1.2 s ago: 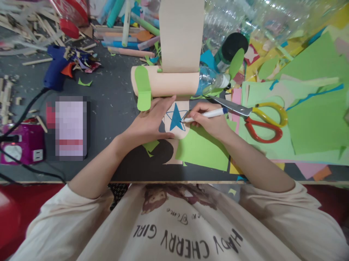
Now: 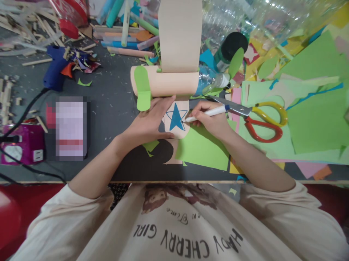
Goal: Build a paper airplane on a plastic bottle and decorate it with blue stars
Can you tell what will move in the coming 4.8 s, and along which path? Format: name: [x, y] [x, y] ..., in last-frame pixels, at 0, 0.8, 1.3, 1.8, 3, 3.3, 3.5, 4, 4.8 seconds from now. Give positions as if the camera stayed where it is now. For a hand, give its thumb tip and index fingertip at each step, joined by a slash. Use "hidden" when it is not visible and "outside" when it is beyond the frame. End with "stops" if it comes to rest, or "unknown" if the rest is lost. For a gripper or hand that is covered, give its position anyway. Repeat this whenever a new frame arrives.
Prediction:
right hand: [191, 114]/[192, 119] [191, 120]/[191, 125] [191, 114]/[192, 120] [192, 119]/[192, 125] [189, 106]/[190, 109] [186, 108]/[187, 111] [186, 108]/[187, 111] [188, 111]/[189, 116] [190, 116]/[191, 115]

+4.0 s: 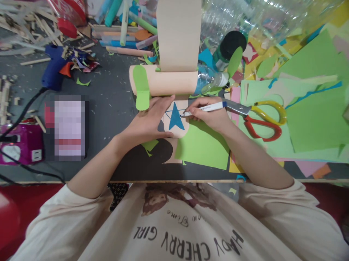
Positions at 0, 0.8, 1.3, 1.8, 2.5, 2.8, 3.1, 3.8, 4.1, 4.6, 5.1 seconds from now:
white marker with blue tip: [203, 109] [205, 117] [206, 122] [205, 121] [211, 114] [205, 121] [204, 122] [210, 115] [204, 122] [206, 118] [204, 121]
right hand: [187, 110]/[188, 115] [189, 115]/[190, 114] [189, 121]/[190, 123] [190, 120]/[190, 121] [195, 110]/[196, 114] [189, 120]/[189, 121] [188, 121]/[188, 124] [194, 111]/[195, 116] [188, 120]/[188, 124] [191, 115]/[191, 118] [188, 120]/[189, 122]

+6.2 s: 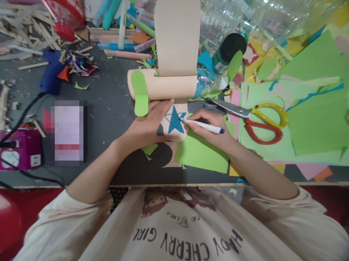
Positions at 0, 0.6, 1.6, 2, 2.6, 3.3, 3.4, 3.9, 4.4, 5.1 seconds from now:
white marker with blue tip: [202, 125] [205, 123] [201, 124] [201, 124] [200, 123] [200, 123] [200, 123] [200, 122] [199, 113] [192, 111]
left hand: [178, 140]/[174, 101] [177, 140]/[174, 101] [177, 140]/[174, 101] [176, 139]/[174, 101] [178, 141]/[174, 101] [177, 139]/[174, 101] [177, 139]/[174, 101] [175, 139]/[173, 101] [173, 135]/[174, 101] [164, 123]/[172, 106]
right hand: [187, 124]/[188, 127] [190, 122]/[189, 123] [188, 123]/[187, 126] [188, 123]/[186, 125] [187, 122]/[185, 124] [187, 122]/[185, 122] [188, 122]/[185, 122] [187, 121]/[185, 120] [185, 116]/[184, 111] [182, 110]/[180, 113]

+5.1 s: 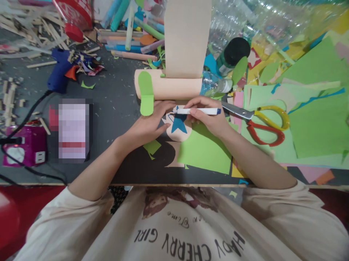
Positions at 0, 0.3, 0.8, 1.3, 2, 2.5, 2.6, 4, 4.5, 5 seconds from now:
right hand: [186, 109]/[184, 113] [183, 113]/[183, 114] [180, 115]/[179, 116] [181, 116]/[179, 117] [182, 114]/[181, 116] [183, 114]/[181, 117] [183, 114]/[181, 117] [185, 113]/[182, 117] [185, 113]/[183, 117] [182, 116]/[183, 120]

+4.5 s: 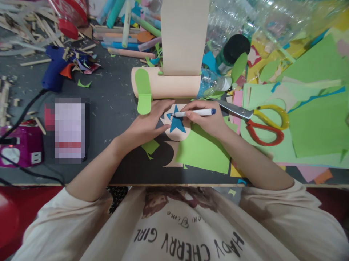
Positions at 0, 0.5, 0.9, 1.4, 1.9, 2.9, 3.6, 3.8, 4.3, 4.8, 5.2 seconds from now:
white marker with blue tip: [193, 113] [194, 116] [195, 112] [194, 116] [195, 113] [196, 115] [200, 111] [210, 113] [225, 67] [216, 87] [184, 119]
paper and plastic bottle airplane: [178, 87] [178, 87] [178, 86] [178, 86] [178, 86] [178, 87] [179, 86] [179, 86] [178, 78] [169, 61] [179, 68]
left hand: [168, 124]/[173, 103] [169, 124]/[174, 102] [168, 125]/[174, 103] [168, 124]/[173, 103] [168, 124]/[174, 102] [170, 124]/[174, 102] [169, 124]/[174, 103] [170, 124]/[174, 103] [163, 111]/[169, 100] [177, 131]/[179, 97] [167, 113]/[158, 83]
right hand: [183, 113]/[182, 116] [181, 115]/[181, 120] [183, 111]/[184, 115] [183, 115]/[183, 120] [185, 113]/[184, 117] [185, 114]/[186, 120] [190, 109]/[188, 114] [200, 107]/[195, 114] [197, 95]/[207, 78] [183, 98]/[199, 95] [164, 127]/[171, 120]

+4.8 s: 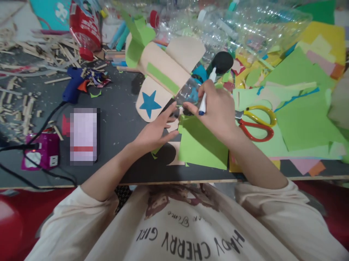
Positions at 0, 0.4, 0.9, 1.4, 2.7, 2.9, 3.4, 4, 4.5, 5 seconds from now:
white marker with blue tip: [207, 93] [183, 121] [242, 103] hidden [205, 122] [204, 122] [201, 125] [198, 136] [200, 115] [186, 118]
paper and plastic bottle airplane: [168, 75] [176, 79] [168, 81] [171, 90] [172, 91] [172, 94] stops
left hand: [177, 132]/[178, 103] [168, 116]/[159, 92] [135, 90]/[126, 82] [136, 93]/[124, 85] [170, 126]/[174, 112] [170, 127]/[175, 113] [169, 125]/[174, 114] [173, 133]/[174, 111] stops
right hand: [181, 104]/[194, 100] [166, 128]/[172, 123] [225, 107]/[224, 101] unknown

